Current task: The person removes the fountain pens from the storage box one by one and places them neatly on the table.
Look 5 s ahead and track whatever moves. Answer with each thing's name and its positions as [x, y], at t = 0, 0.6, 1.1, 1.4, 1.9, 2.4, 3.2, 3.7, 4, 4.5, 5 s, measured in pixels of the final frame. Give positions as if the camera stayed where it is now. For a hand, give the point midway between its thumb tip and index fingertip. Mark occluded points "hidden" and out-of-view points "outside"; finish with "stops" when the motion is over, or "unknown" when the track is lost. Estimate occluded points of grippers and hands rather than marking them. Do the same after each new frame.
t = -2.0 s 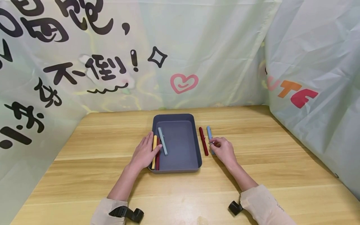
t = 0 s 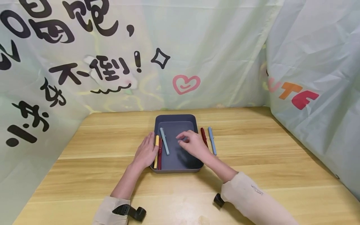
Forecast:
gray-green fountain pen: [165, 141] [165, 141] [165, 141] [166, 140] [166, 140] [168, 143] [172, 141] [178, 138] [185, 137] [197, 135] [208, 134]
right hand: [181, 141] [166, 142] [166, 144] [168, 145] [167, 146] [168, 149] [174, 145] [181, 143] [188, 142] [201, 140] [210, 139]

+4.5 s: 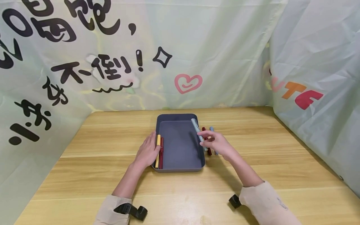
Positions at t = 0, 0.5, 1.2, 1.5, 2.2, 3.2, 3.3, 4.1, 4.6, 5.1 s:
gray-green fountain pen: [199, 134] [209, 134] [219, 135] [222, 135] [224, 139] stops
right hand: [202, 139] [212, 139] [222, 140] [225, 139] [227, 142] stops

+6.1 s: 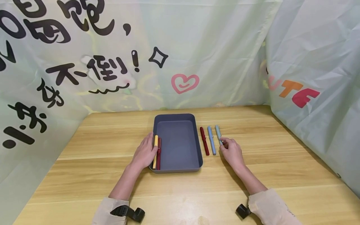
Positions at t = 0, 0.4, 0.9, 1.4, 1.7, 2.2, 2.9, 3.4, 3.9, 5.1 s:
right hand: [224, 143] [225, 143] [224, 143] [223, 143] [222, 143] [223, 142] [222, 139] [209, 138] [181, 144] [162, 157]

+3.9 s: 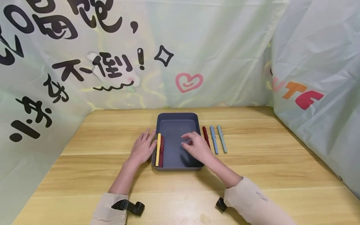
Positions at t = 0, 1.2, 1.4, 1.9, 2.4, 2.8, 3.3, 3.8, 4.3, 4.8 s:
dark red fountain pen: [161, 152] [164, 151] [165, 151] [168, 148] [170, 147] [170, 147] [171, 146] [176, 143] [179, 141] [188, 138]
right hand: [185, 142] [165, 155] [166, 155] [169, 155] [172, 152] [172, 150] [174, 148] [178, 146] [183, 144] [191, 142]

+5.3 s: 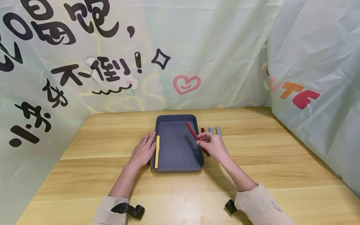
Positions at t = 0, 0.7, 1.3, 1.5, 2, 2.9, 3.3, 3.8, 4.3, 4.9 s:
dark red fountain pen: [197, 138] [210, 136] [219, 134] [222, 133] [228, 133] [229, 138] stops
right hand: [200, 140] [214, 138] [224, 137] [226, 136] [232, 136] [234, 141] stops

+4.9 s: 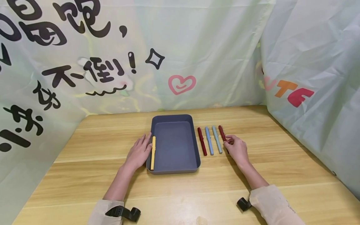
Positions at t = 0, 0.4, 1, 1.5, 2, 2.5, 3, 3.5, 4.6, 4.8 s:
right hand: [229, 140] [228, 140] [228, 141] [228, 141] [228, 142] [228, 141] [228, 141] [227, 137] [189, 144] [179, 148]

